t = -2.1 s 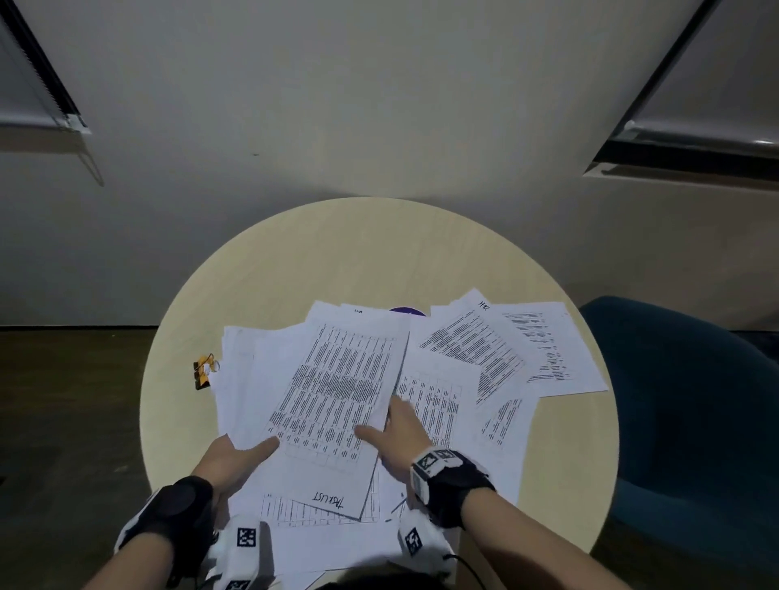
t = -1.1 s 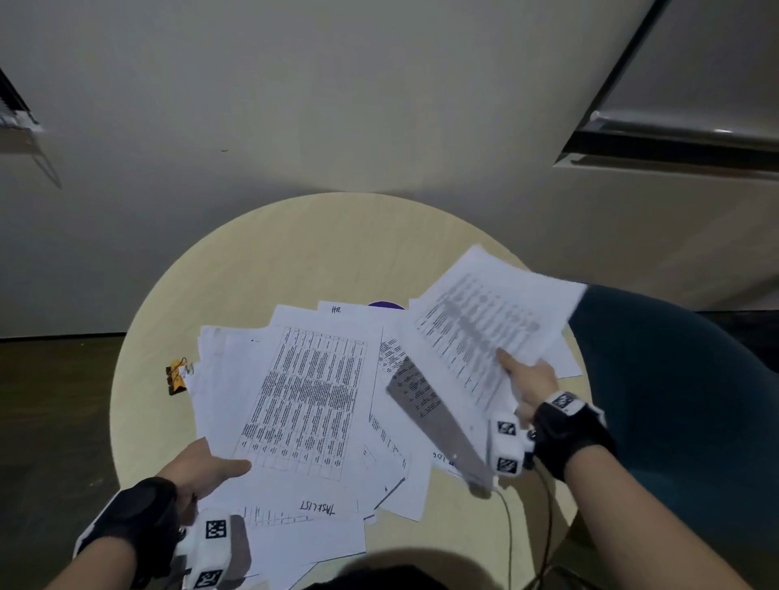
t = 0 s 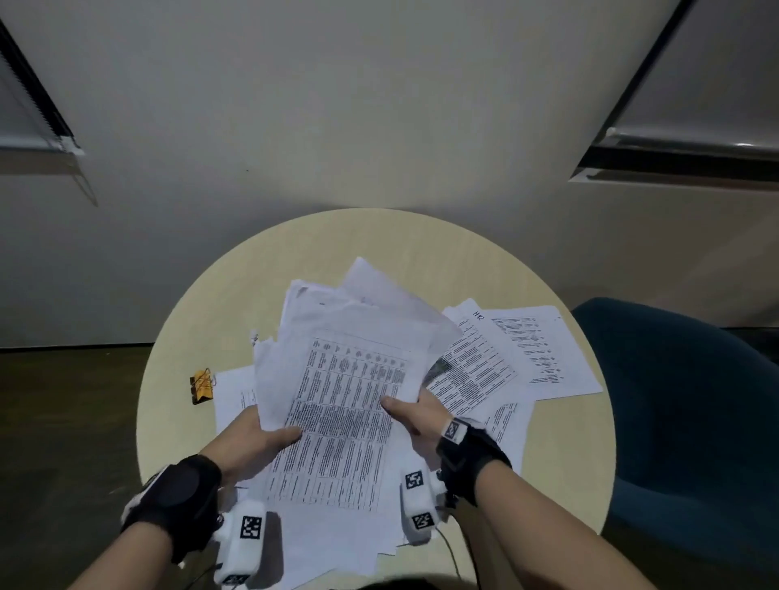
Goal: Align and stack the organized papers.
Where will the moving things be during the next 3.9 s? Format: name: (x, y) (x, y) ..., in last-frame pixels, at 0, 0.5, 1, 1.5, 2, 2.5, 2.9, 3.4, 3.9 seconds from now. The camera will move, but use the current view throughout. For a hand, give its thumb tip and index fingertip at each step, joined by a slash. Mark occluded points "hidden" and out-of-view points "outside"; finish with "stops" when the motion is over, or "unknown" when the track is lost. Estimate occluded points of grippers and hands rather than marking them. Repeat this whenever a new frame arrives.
stack of printed papers: (341, 414) (357, 337) (367, 369) (375, 353) (384, 341) (393, 330) (368, 357) (373, 374) (368, 374)
left hand: (309, 424)/(303, 424) (332, 384)/(312, 338) (335, 365)/(328, 354) (355, 378)/(340, 333) (353, 327)/(345, 294) (318, 313)/(259, 275) (293, 363)/(282, 340) (313, 386)/(300, 356) (307, 394)/(297, 371)
right hand: (382, 401)/(389, 389) (402, 338)/(429, 308) (414, 337)/(426, 325) (424, 353)/(434, 338) (447, 292)/(474, 252) (483, 288)/(466, 283) (459, 365)/(460, 342) (445, 382)/(450, 360) (452, 388)/(460, 367)

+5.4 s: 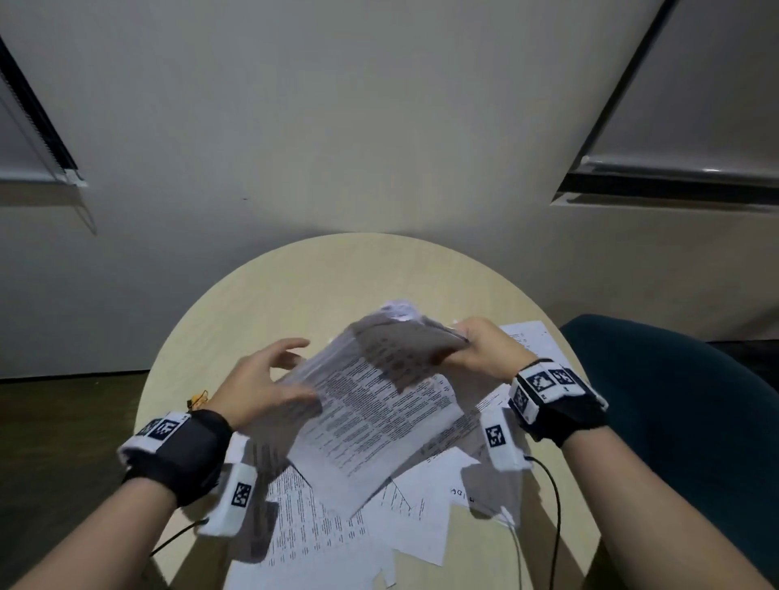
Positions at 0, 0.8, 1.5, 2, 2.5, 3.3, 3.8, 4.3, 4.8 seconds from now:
stack of printed papers: (375, 404) (369, 375) (387, 368) (385, 356) (332, 447) (314, 468) (313, 467) (308, 463) (323, 451)
printed sheet marked HR: hidden hidden hidden hidden (454, 373) (422, 377) (471, 377) (342, 442) (326, 440)
printed table sheet: (529, 341) (529, 341) (529, 341) (529, 341) (529, 341) (467, 296) (420, 296) stops
left hand: (325, 395)/(318, 357) (336, 376)/(330, 352) (363, 373)/(350, 339) (364, 348)/(355, 333) (297, 424)/(290, 436) (275, 461)/(262, 471) (275, 460)/(262, 474) (283, 421)/(265, 443) (281, 457)/(277, 462)
right hand: (428, 364)/(437, 368) (411, 368)/(416, 353) (422, 362)/(434, 366) (420, 354)/(427, 347) (418, 395)/(429, 394) (413, 423)/(469, 388) (491, 406)/(499, 415) (367, 470)/(378, 462) (397, 436)/(423, 424)

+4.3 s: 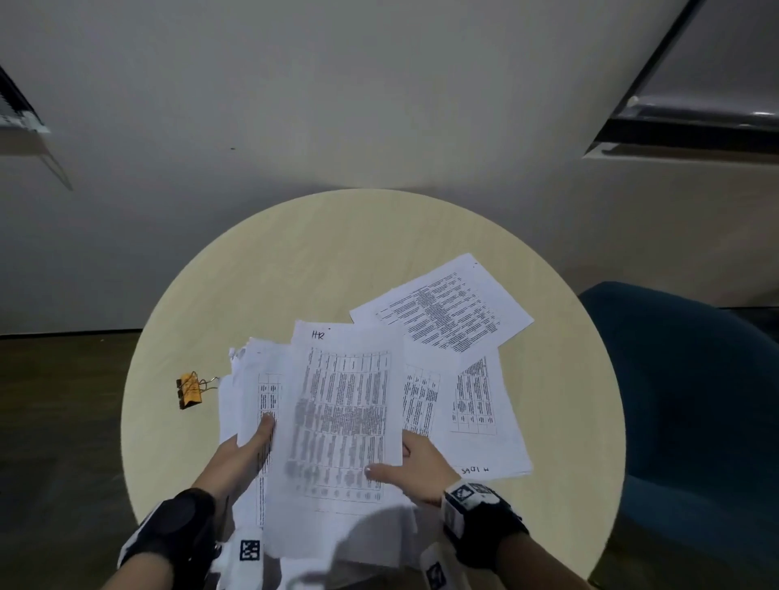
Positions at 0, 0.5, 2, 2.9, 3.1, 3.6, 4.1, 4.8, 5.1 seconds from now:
stack of printed papers: (304, 450) (321, 436) (326, 435) (330, 437) (328, 437) (329, 437) (326, 438) (319, 434) (356, 449)
printed sheet marked HR: (341, 432) (323, 426) hidden hidden hidden hidden hidden hidden hidden
printed table sheet: (444, 313) (444, 313) (440, 288) (454, 361) (484, 327) (501, 372) (469, 386) (437, 433) (392, 463)
left hand: (275, 411)/(260, 426) (277, 444)/(273, 446) (278, 450)/(279, 441) (280, 446)/(283, 434) (280, 446)/(283, 432) (277, 449)/(280, 434) (275, 449)/(278, 440) (282, 433)/(281, 440) (296, 442)/(282, 434)
right hand: (367, 462)/(379, 451) (400, 421)/(428, 406) (449, 334)/(499, 336) (473, 393)/(489, 378) (501, 363)/(521, 377) (520, 390)/(537, 401) (474, 396)/(492, 400) (447, 421)/(452, 431) (428, 443)/(437, 457)

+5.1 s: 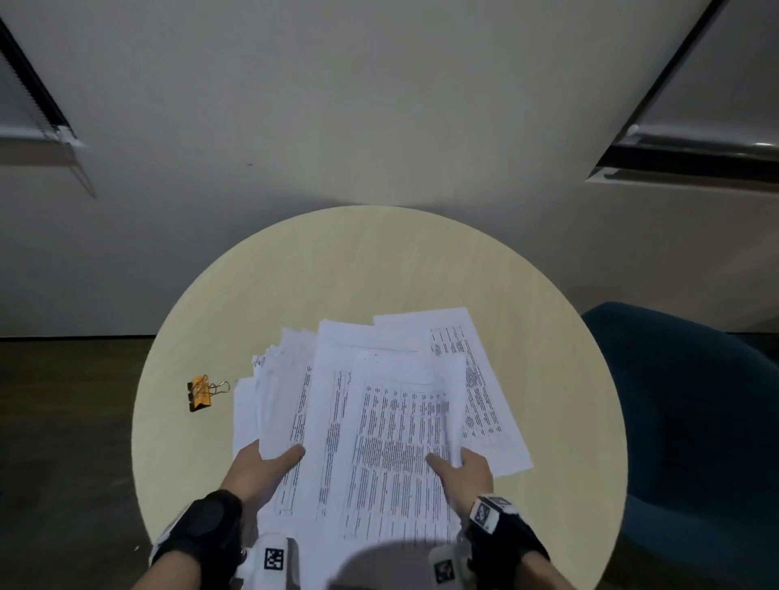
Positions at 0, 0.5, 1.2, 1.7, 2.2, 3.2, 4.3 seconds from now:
stack of printed papers: (359, 456) (368, 463) (369, 465) (368, 459) (368, 458) (363, 456) (384, 323)
left hand: (301, 447)/(287, 439) (290, 446)/(277, 426) (307, 440)/(280, 457) (298, 439)/(264, 453) (302, 439)/(275, 457) (299, 436)/(266, 412) (342, 367)/(324, 325)
right hand: (431, 454)/(439, 468) (428, 470)/(448, 474) (427, 470)/(444, 480) (441, 444)/(457, 459) (448, 452)/(465, 460) (424, 410)/(442, 421) (436, 338)/(445, 334)

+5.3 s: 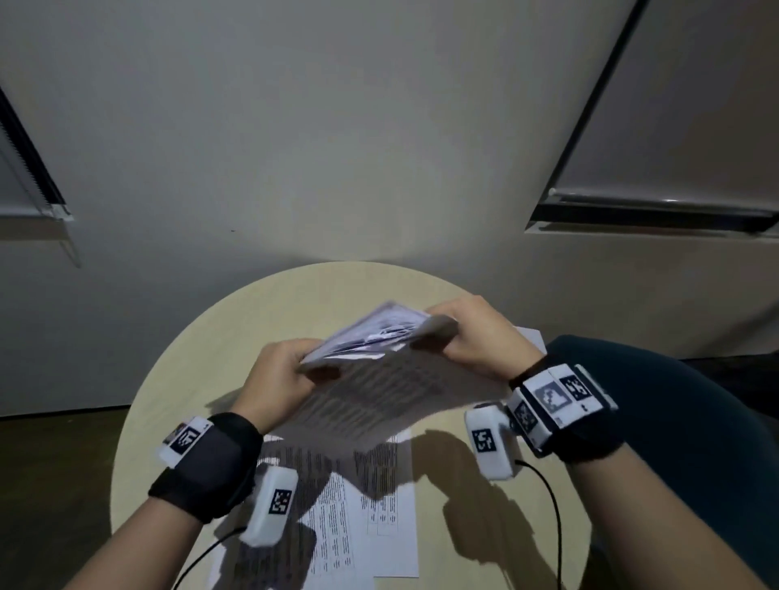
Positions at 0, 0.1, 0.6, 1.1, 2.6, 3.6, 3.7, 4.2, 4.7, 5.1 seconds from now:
stack of printed papers: (380, 377) (375, 377) (347, 435) (353, 445) (348, 383) (360, 387) (357, 378) (360, 387) (361, 397) (337, 368)
left hand: (343, 372)/(336, 371) (326, 357)/(314, 337) (277, 440)/(259, 423) (283, 452)/(276, 428) (327, 367)/(325, 350) (330, 387)/(318, 363) (329, 384)/(320, 366) (335, 392)/(327, 374) (344, 394)/(336, 382) (271, 386)/(224, 377)
right hand: (415, 342)/(413, 335) (421, 336)/(425, 342) (433, 435)/(428, 422) (438, 435)/(432, 416) (400, 325)/(398, 322) (410, 383)/(416, 372) (410, 385)/(416, 373) (409, 390)/(416, 378) (383, 341)/(375, 305) (434, 334)/(420, 328)

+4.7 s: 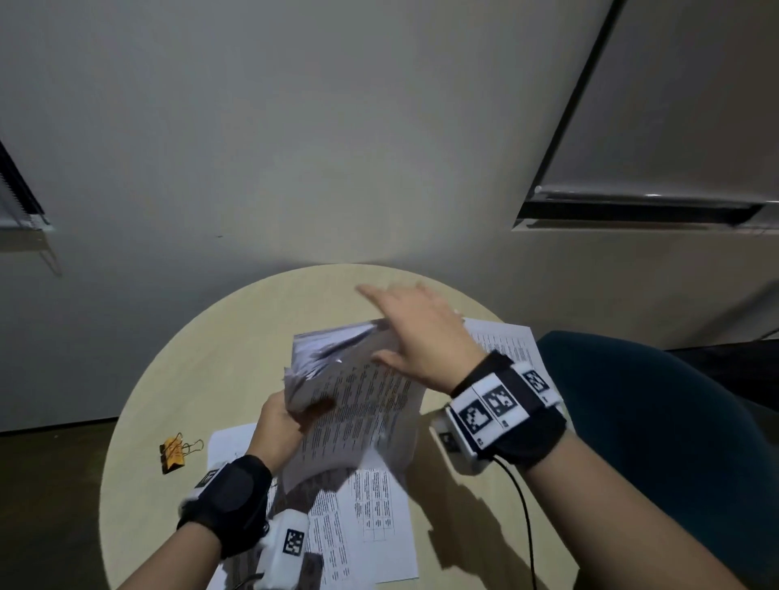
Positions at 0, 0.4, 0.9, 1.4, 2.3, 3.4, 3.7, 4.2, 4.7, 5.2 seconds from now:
stack of printed papers: (353, 401) (328, 373) (336, 413) (347, 430) (345, 426) (289, 472) (304, 475) (319, 456) (270, 439) (270, 489)
printed table sheet: (505, 347) (505, 347) (505, 347) (505, 347) (505, 347) (505, 367) (471, 364) (445, 397) stops
printed sheet marked HR: (377, 496) (377, 496) (377, 496) (377, 496) (377, 496) (377, 496) (377, 496) (377, 496) (405, 411) (419, 395)
printed table sheet: (319, 526) (319, 526) (319, 526) (319, 526) (319, 526) hidden hidden hidden (359, 514) (369, 463)
left hand: (336, 398)/(328, 387) (262, 393)/(214, 386) (252, 425)/(243, 403) (276, 442)/(266, 422) (291, 438)/(278, 420) (253, 472)/(246, 486) (272, 473)/(259, 490) (297, 446)/(281, 462) (238, 446)/(237, 445) (237, 509)/(227, 520)
right hand: (373, 344)/(364, 308) (424, 336)/(410, 330) (437, 430)/(435, 409) (429, 442)/(435, 410) (429, 414)/(428, 405) (461, 413)/(485, 393) (440, 449)/(464, 420) (420, 484)/(420, 485) (363, 586)/(376, 529) (380, 550)/(414, 474)

